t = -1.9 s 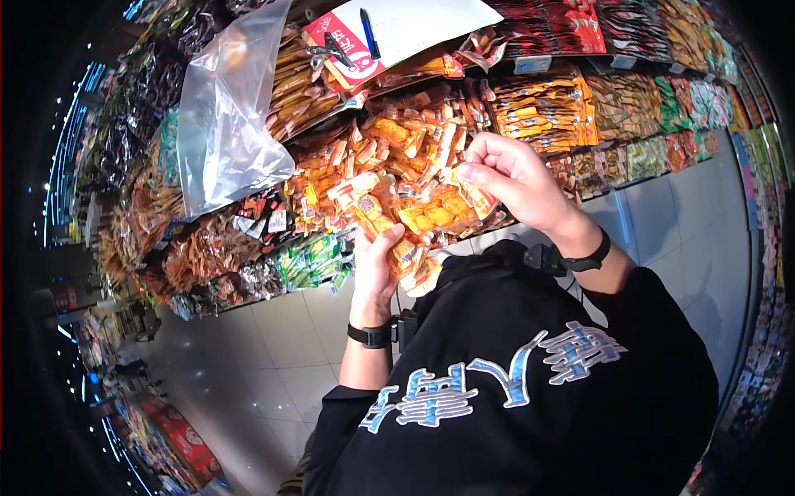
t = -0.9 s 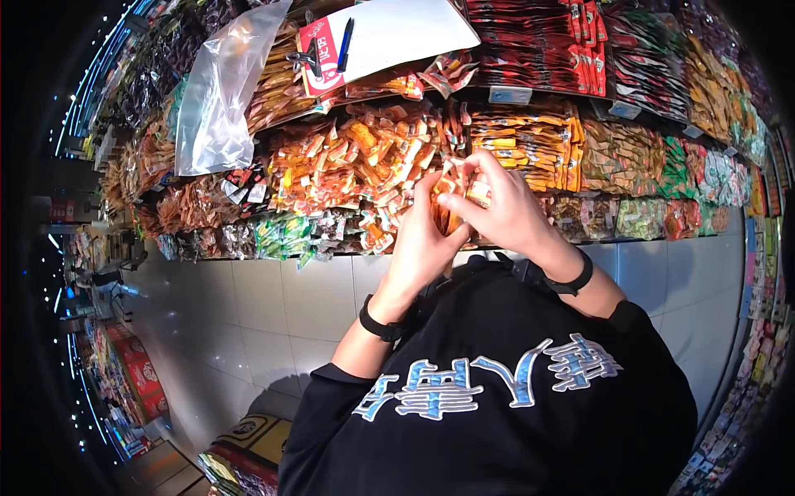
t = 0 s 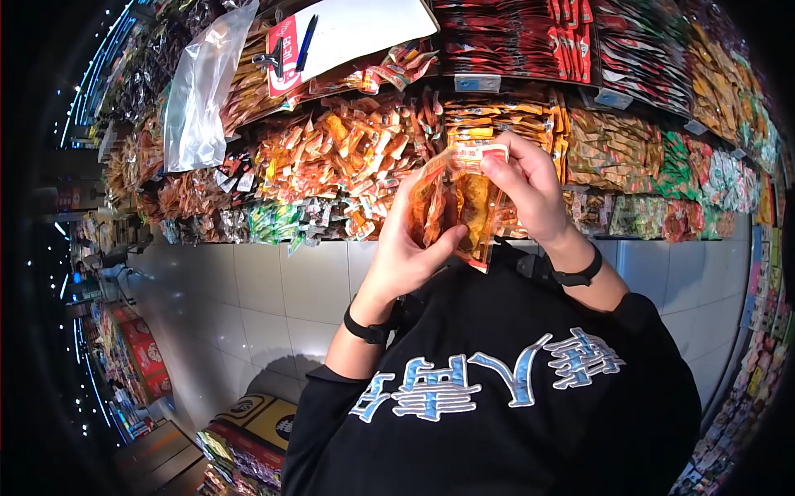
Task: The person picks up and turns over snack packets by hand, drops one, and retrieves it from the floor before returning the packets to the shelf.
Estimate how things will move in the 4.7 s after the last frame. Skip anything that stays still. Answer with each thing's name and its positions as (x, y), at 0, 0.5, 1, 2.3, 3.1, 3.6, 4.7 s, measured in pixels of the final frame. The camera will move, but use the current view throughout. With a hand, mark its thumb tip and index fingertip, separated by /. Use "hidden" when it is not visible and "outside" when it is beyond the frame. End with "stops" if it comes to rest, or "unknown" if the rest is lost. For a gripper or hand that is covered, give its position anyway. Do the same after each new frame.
bunch of orange snack packets: (431, 205) (438, 209) (414, 241) (418, 207) (372, 209) (358, 201) (414, 187)
orange snack packet: (475, 205) (490, 207) (515, 213) (482, 224) (492, 212) (486, 245) (502, 245)
left hand: (460, 232)/(434, 171) (463, 236)/(440, 178) (392, 212)/(442, 223) (447, 213)/(424, 167) (347, 186)/(364, 186) (350, 207)/(340, 185) (382, 209)/(381, 199)
right hand: (487, 158)/(492, 172) (505, 160)/(503, 174) (534, 152)/(522, 161) (463, 173)/(462, 187) (484, 163)/(485, 174) (447, 202)/(449, 193) (462, 183)/(463, 195)

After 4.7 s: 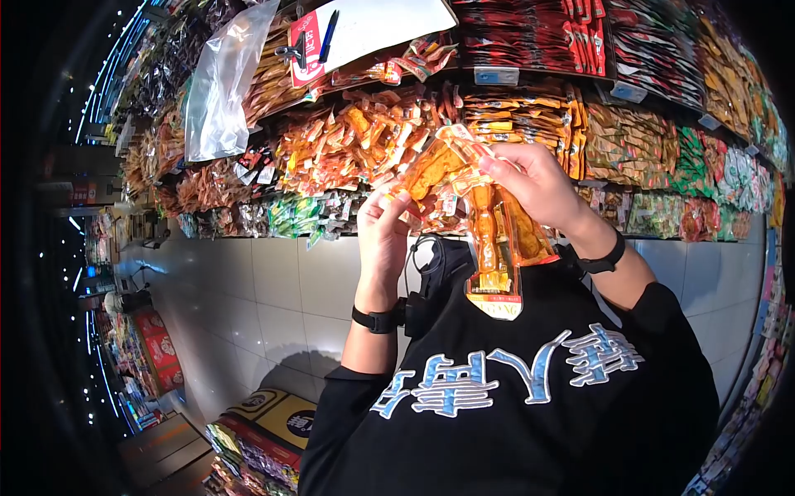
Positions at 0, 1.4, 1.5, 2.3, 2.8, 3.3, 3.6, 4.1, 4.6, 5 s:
bunch of orange snack packets: (437, 170) (338, 190) (323, 174) hidden hidden hidden hidden hidden hidden hidden
bunch of orange snack packets: hidden hidden hidden hidden hidden hidden hidden hidden (540, 232) (557, 221)
left hand: (405, 192)/(405, 182) (347, 193)/(350, 173) (327, 169)/(334, 161) (316, 133)/(328, 128) (365, 163)/(371, 157) (442, 186)/(449, 183) (441, 194)/(447, 190) (438, 195)/(445, 193) (394, 192)/(401, 191) (389, 188)/(398, 187)
right hand: (484, 163)/(485, 177) (344, 156)/(345, 143) (350, 146)/(353, 132) (548, 198)/(550, 199) (545, 229)/(558, 234) (532, 216)/(548, 224) (528, 218)/(548, 223) (533, 224)/(543, 225) (540, 232)/(549, 230) (556, 231)/(560, 226)

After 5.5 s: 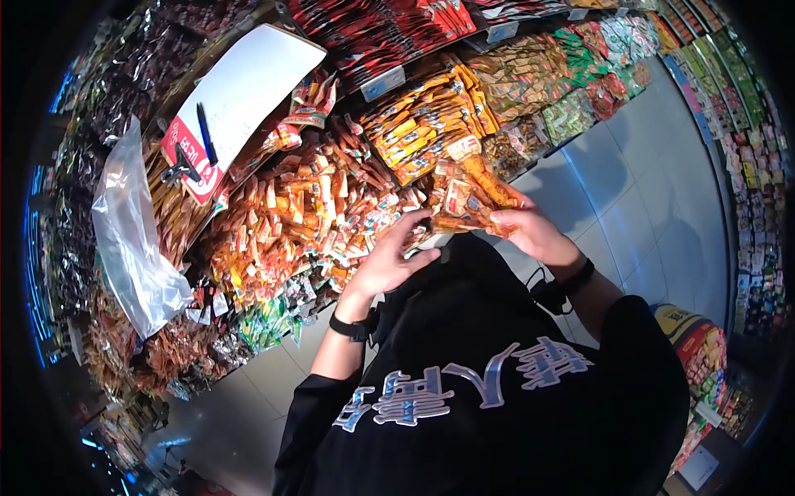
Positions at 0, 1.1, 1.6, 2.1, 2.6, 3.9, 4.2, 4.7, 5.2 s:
bunch of orange snack packets: (470, 196) (585, 176) (578, 168) (565, 180) (581, 173) (589, 178) (583, 169) (593, 183) (577, 165)
orange snack packet: (484, 176) (610, 139) (594, 141) (592, 111) (607, 120) (620, 107) (620, 118) (611, 136) (585, 142)
left hand: (435, 251)/(430, 216) (550, 177)/(550, 166) (581, 174)/(562, 151) (566, 183)/(550, 159) (574, 189)/(574, 176) (563, 158)/(584, 155) (574, 164)/(563, 150) (599, 174)/(595, 160) (599, 170)/(572, 142)
right hand: (496, 216)/(483, 184) (627, 182)/(606, 136) (608, 177)/(589, 137) (599, 141)/(584, 119) (622, 157)/(594, 135) (618, 150)/(606, 120) (625, 162)/(604, 127) (622, 186)/(594, 154) (593, 190)/(574, 160)

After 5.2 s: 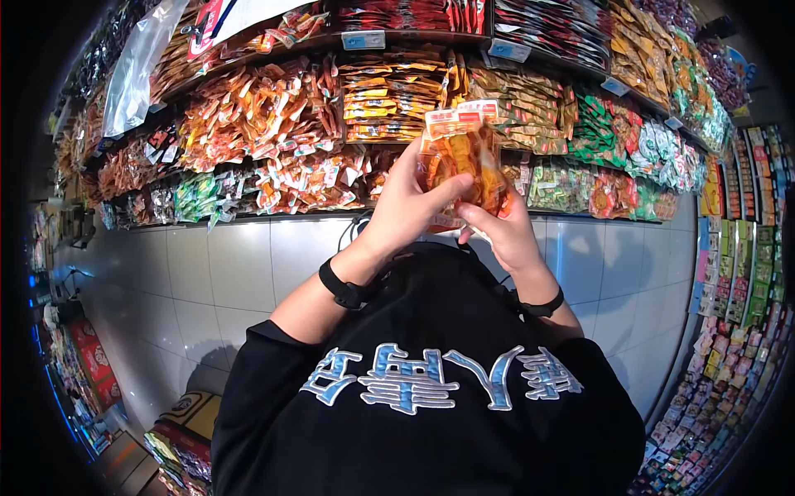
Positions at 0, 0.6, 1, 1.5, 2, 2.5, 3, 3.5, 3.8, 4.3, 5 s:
bunch of orange snack packets: (455, 167) (439, 182) (426, 186) (419, 175) (434, 200) (448, 204) (445, 217) (406, 205) (356, 186) (249, 157) (210, 151)
orange snack packet: (487, 155) (476, 172) (499, 150) (544, 154) (588, 171) (580, 162) (520, 152) (473, 163) (419, 147) (330, 120) (276, 140)
left hand: (467, 177)/(456, 136) (431, 156)/(442, 144) (431, 185)/(429, 153) (417, 177)/(414, 147) (424, 155)/(465, 181) (469, 180)/(473, 193) (440, 163)/(479, 200) (430, 229)/(437, 196) (378, 209)/(394, 163) (262, 156)/(278, 126) (218, 150)/(234, 115)
right hand: (464, 207)/(468, 171) (450, 217)/(478, 167) (514, 173)/(507, 163) (526, 183)/(527, 159) (547, 174)/(553, 171) (528, 168)/(545, 173) (498, 170)/(503, 160) (444, 168)/(439, 152) (390, 153)/(394, 145) (345, 142)/(327, 154) (275, 182)/(270, 174)

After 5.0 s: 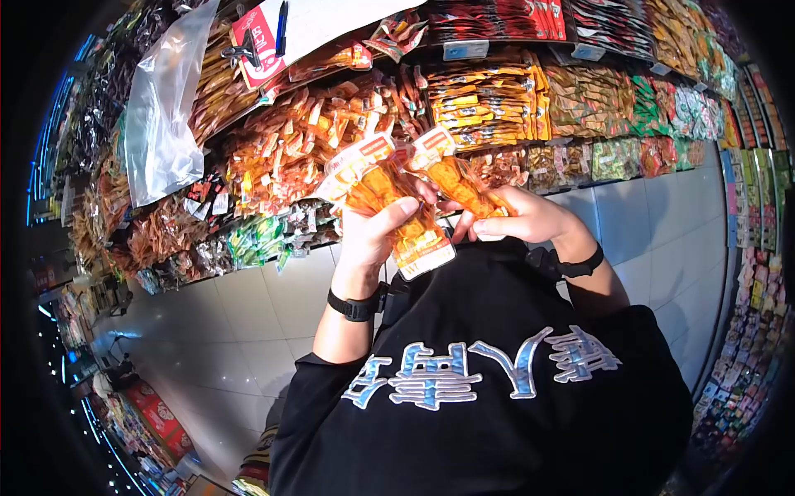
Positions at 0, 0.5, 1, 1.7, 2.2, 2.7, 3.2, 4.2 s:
bunch of orange snack packets: (391, 205) (417, 201) (483, 165) (425, 202) (244, 203) (248, 198) hidden hidden
orange snack packet: (457, 177) (479, 179) hidden hidden hidden hidden hidden hidden
left hand: (413, 203)/(408, 154) (452, 203)/(443, 154) (487, 141)/(481, 135) (412, 185)/(409, 177) (240, 195)/(245, 195) (221, 190)/(231, 189) (230, 195)/(239, 191) (309, 221)/(301, 217)
right hand: (478, 226)/(455, 216) (487, 220)/(467, 205) (518, 168)/(508, 142) (494, 218)/(466, 189) (430, 185)/(424, 166) (464, 167)/(463, 149) (527, 173)/(524, 178) (503, 165)/(516, 161)

